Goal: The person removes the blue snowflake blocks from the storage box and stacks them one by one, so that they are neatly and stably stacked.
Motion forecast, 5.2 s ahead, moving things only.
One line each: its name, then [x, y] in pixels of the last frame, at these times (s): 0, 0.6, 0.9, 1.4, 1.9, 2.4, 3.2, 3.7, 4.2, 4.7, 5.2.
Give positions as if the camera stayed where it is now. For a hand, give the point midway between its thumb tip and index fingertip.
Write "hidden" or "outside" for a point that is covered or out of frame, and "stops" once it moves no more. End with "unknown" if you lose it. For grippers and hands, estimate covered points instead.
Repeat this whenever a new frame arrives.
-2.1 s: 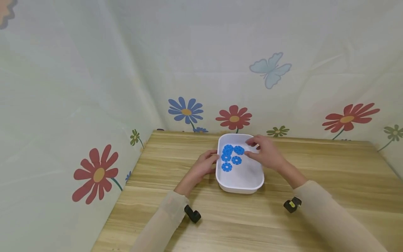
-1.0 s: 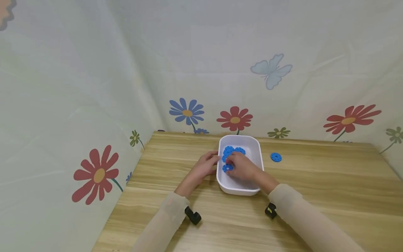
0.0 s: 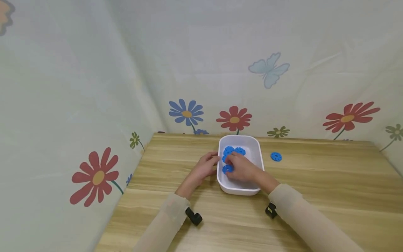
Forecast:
blue snowflake block: [227, 169] [229, 165] [237, 159] [260, 147] [275, 149] [277, 154] stops
right hand: [221, 167] [222, 165] [230, 158] [255, 146] [269, 148] [271, 153] stops

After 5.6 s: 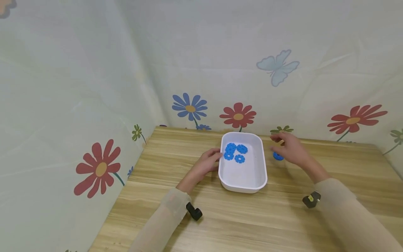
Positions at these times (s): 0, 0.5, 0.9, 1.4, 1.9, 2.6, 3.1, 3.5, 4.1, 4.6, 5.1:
right hand: [264, 142] [234, 147] [223, 152] [224, 155] [224, 155] [222, 156] stops

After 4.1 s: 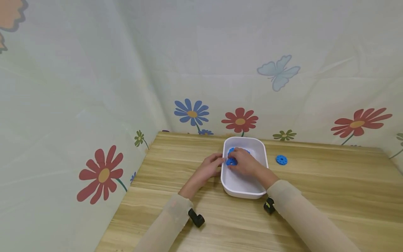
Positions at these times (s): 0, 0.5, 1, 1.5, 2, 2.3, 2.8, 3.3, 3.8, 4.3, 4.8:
blue snowflake block: [231, 162] [231, 162] [231, 163] [231, 163] [236, 158] [251, 150] [279, 149] [283, 156] stops
right hand: [224, 162] [223, 162] [223, 162] [223, 163] [228, 157] [242, 150] [270, 147] [274, 153] [274, 155] [275, 155] [275, 159]

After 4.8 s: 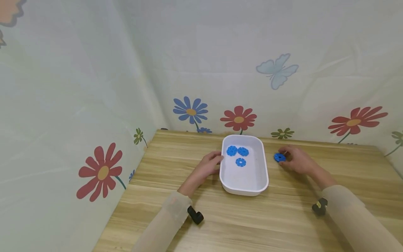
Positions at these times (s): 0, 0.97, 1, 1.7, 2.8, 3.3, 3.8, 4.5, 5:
right hand: [272, 156] [271, 156] [271, 156] [272, 153] [235, 155] [234, 159] stops

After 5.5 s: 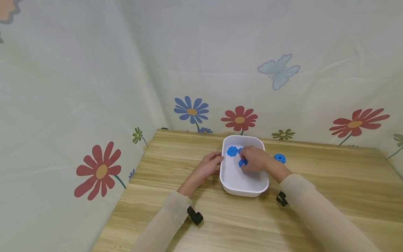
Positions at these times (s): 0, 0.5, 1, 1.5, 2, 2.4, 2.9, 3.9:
blue snowflake block: [243, 163] [243, 163] [243, 164] [243, 164] [243, 157] [255, 151] [279, 151] [280, 156]
right hand: [236, 163] [236, 163] [236, 164] [236, 164] [235, 158] [247, 152] [271, 150] [273, 155]

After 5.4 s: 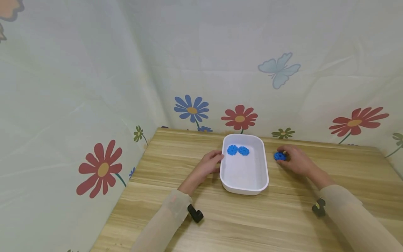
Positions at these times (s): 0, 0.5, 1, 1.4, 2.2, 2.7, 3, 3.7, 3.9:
right hand: [271, 155] [271, 155] [272, 155] [271, 155] [253, 141] [228, 144] [227, 148] stops

